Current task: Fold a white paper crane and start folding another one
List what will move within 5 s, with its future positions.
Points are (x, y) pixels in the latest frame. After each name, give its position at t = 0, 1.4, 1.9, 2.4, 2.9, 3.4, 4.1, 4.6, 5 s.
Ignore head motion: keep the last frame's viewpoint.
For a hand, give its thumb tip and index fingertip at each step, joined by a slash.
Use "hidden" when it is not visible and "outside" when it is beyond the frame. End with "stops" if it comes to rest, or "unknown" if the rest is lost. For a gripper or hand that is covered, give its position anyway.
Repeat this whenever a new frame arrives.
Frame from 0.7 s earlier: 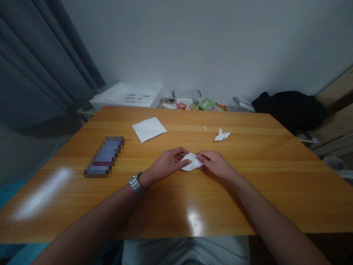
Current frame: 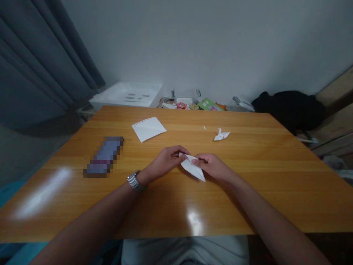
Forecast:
partly folded white paper: (192, 167) (193, 165) (193, 170) (194, 170) (196, 166) (191, 158) (187, 169) (187, 170) (185, 167)
left hand: (187, 157)/(189, 155) (184, 150)/(186, 148) (190, 159)/(190, 162) (189, 161)/(189, 163) (188, 159)/(185, 167) (182, 151)/(182, 158) (190, 162)/(190, 163) (191, 162)/(190, 165) (187, 161)/(187, 163)
right hand: (192, 161)/(195, 169) (193, 162)/(197, 169) (193, 166)/(196, 171) (192, 162)/(193, 168) (195, 160)/(195, 166) (197, 156)/(195, 159) (193, 162)/(191, 165) (191, 163)/(192, 170) (195, 162)/(196, 172)

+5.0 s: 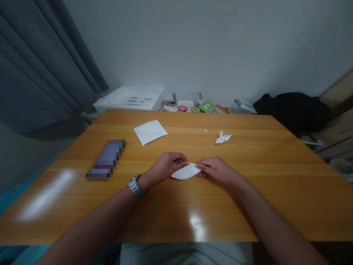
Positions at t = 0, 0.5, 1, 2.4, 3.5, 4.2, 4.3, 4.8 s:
partly folded white paper: (186, 171) (190, 176) (191, 164) (191, 166) (191, 162) stops
left hand: (188, 164)/(188, 166) (192, 168)/(191, 169) (186, 160)/(183, 161) (189, 161)/(189, 160) (187, 158)/(188, 156) (187, 158)/(189, 156) (187, 158)/(189, 154) (190, 158)/(188, 158)
right hand: (196, 166)/(198, 175) (195, 166)/(195, 171) (194, 163)/(193, 164) (194, 161)/(192, 163) (194, 160)/(190, 160) stops

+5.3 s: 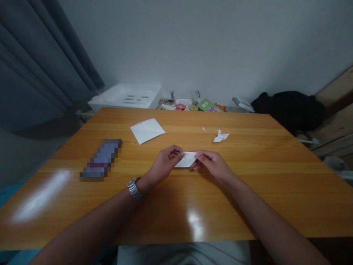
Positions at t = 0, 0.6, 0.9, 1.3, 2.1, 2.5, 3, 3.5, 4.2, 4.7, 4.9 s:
partly folded white paper: (187, 159) (186, 159) (186, 160) (186, 160) (187, 161) (187, 162) (185, 163) (187, 167) (189, 165) (193, 160) (193, 164)
left hand: (186, 154)/(184, 155) (187, 155)/(184, 156) (187, 155)/(183, 156) (188, 156)/(184, 156) (188, 156)/(185, 157) (189, 157)/(185, 157) (186, 156)/(185, 158) (188, 159)/(186, 162) (187, 160)/(185, 163) (185, 155)/(183, 159) (185, 156)/(182, 160)
right hand: (195, 154)/(190, 157) (197, 156)/(191, 152) (197, 156)/(190, 151) (196, 156)/(191, 155) (197, 153)/(193, 156) (200, 148)/(195, 157) (194, 157)/(190, 163) (189, 161)/(188, 166) (192, 160)/(191, 165) (195, 155)/(194, 160) (192, 158)/(192, 164)

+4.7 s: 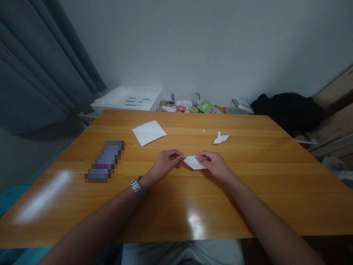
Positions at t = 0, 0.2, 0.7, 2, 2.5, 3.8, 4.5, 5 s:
partly folded white paper: (194, 162) (194, 166) (194, 166) (193, 171) (192, 169) (192, 164) (197, 160) (190, 158)
left hand: (186, 157)/(185, 160) (186, 157)/(184, 162) (186, 157)/(184, 159) (187, 156)/(186, 160) (183, 153)/(184, 158) (181, 155)/(183, 151) (189, 165)/(190, 162) (186, 158)/(185, 156)
right hand: (196, 157)/(195, 161) (194, 160)/(193, 165) (192, 160)/(193, 166) (189, 164)/(188, 170) (190, 163)/(189, 169) (193, 159)/(193, 164) (198, 154)/(197, 156) (194, 157)/(196, 162)

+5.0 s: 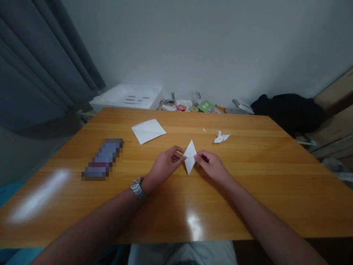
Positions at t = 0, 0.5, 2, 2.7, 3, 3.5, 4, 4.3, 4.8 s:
partly folded white paper: (190, 157) (189, 161) (189, 166) (188, 166) (189, 164) (189, 164) (189, 164) (190, 162) (189, 159)
left hand: (186, 157)/(184, 155) (188, 169)/(190, 161) (187, 168)/(189, 170) (190, 176)/(191, 168) (187, 167)/(189, 165) (186, 163)/(186, 164) (185, 159)/(184, 161) (185, 158)/(184, 160) (184, 158)/(185, 152)
right hand: (194, 156)/(195, 161) (194, 160)/(198, 160) (194, 169)/(192, 171) (194, 169)/(195, 171) (192, 171)/(192, 166) (192, 163)/(193, 165) (192, 160)/(193, 162) (192, 159)/(192, 158) (193, 159)/(192, 155)

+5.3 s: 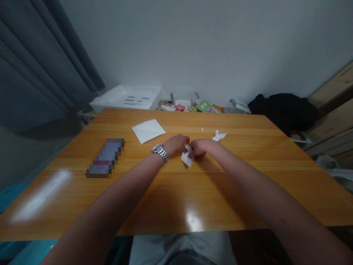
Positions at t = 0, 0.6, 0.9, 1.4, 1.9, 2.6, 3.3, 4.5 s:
partly folded white paper: (188, 156) (189, 158) (189, 158) (187, 157) (187, 162) (188, 160) (188, 160) (191, 167)
left hand: (185, 151)/(187, 145) (188, 152)/(187, 149) (186, 153)/(185, 150) (182, 154)/(180, 153) (185, 158)/(185, 156) (182, 160)/(187, 158) (184, 158)/(184, 154) (187, 160)/(187, 160)
right hand: (191, 157)/(190, 153) (192, 159)/(190, 155) (192, 159)/(192, 157) (192, 157)/(194, 155) (190, 157)/(190, 157) (189, 161)/(189, 157) (191, 157)/(191, 158) (192, 159)/(191, 161)

